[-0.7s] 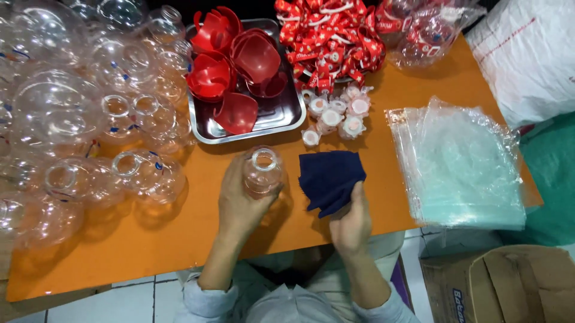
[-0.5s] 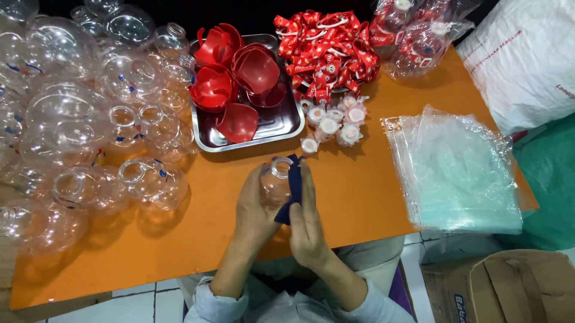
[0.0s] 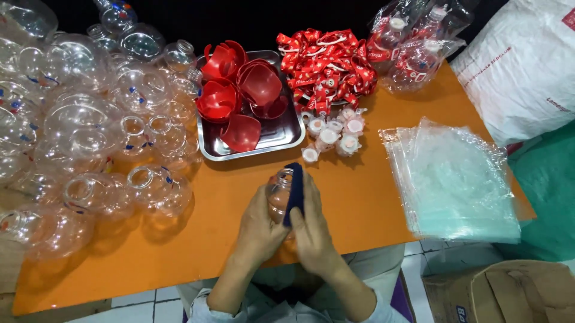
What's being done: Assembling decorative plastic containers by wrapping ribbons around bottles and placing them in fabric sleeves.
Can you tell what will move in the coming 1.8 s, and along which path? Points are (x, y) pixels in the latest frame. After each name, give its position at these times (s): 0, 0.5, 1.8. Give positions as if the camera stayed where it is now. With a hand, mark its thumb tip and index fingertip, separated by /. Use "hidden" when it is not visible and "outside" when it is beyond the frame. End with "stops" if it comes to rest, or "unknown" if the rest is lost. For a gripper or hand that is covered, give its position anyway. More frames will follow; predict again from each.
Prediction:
clear round plastic bottle: (282, 194) (278, 216) (282, 182)
navy blue cloth: (295, 193) (286, 208) (305, 199)
left hand: (296, 209)/(282, 190) (291, 229)/(282, 206) (276, 199)/(265, 160)
right hand: (294, 209)/(302, 175) (281, 210)/(273, 195) (295, 211)/(307, 172)

